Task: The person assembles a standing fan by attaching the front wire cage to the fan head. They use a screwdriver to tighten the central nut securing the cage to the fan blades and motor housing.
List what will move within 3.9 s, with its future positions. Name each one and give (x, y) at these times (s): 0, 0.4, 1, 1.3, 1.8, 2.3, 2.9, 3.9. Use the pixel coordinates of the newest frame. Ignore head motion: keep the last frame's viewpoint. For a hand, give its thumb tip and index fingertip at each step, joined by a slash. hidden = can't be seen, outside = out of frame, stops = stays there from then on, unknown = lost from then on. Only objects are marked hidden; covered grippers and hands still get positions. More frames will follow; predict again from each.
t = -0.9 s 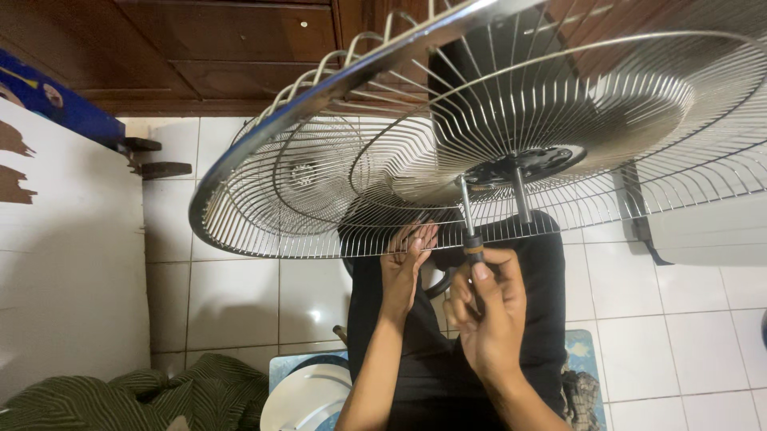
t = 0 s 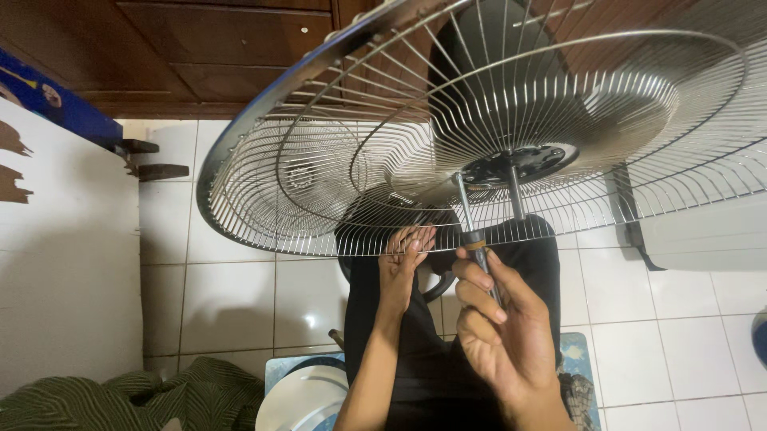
black-handled screwdriver: (473, 242) (480, 245) (506, 251) (495, 248) (496, 247) (497, 245) (504, 240) (508, 230)
left hand: (415, 240)/(419, 224) (414, 240)/(419, 224) (427, 245)/(426, 227) (431, 246)/(432, 228) stops
right hand: (497, 259)/(465, 252) (501, 257)/(470, 253) (518, 267)/(502, 262) (508, 261)/(497, 262) (508, 259)/(496, 258) (507, 257)/(498, 257) (518, 253)/(511, 251) (500, 250)/(509, 245)

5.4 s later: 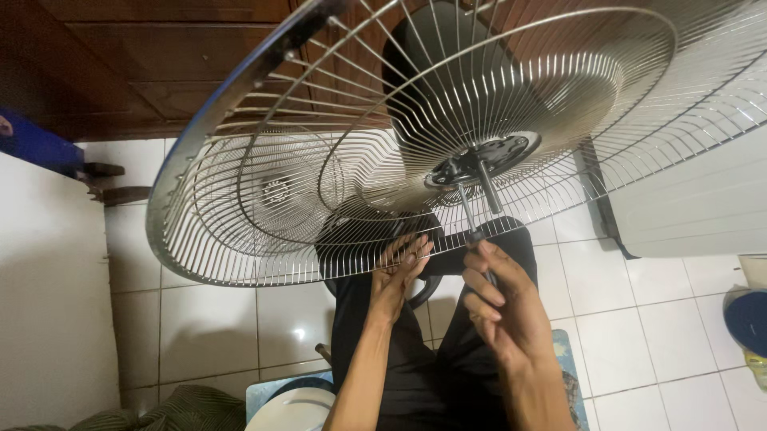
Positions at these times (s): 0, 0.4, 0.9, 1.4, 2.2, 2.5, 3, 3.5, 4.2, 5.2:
black-handled screwdriver: (476, 238) (476, 235) (475, 239) (477, 238) (488, 299) (480, 316) (482, 317) (474, 315) (388, 366) outside
left hand: (413, 256)/(414, 236) (413, 256)/(413, 235) (411, 255)/(412, 236) (410, 257)/(410, 235) (408, 254)/(408, 241) (410, 253)/(414, 246) (413, 252)/(417, 248) (407, 268)/(407, 256) (281, 419)/(276, 407) outside
right hand: (488, 248)/(477, 247) (497, 240)/(476, 241) (483, 242)/(474, 243) (498, 233)/(478, 237) (488, 299)/(483, 302) (479, 316)/(475, 317) (484, 317)/(479, 318) (476, 316)/(471, 317) (388, 384)/(387, 365) outside

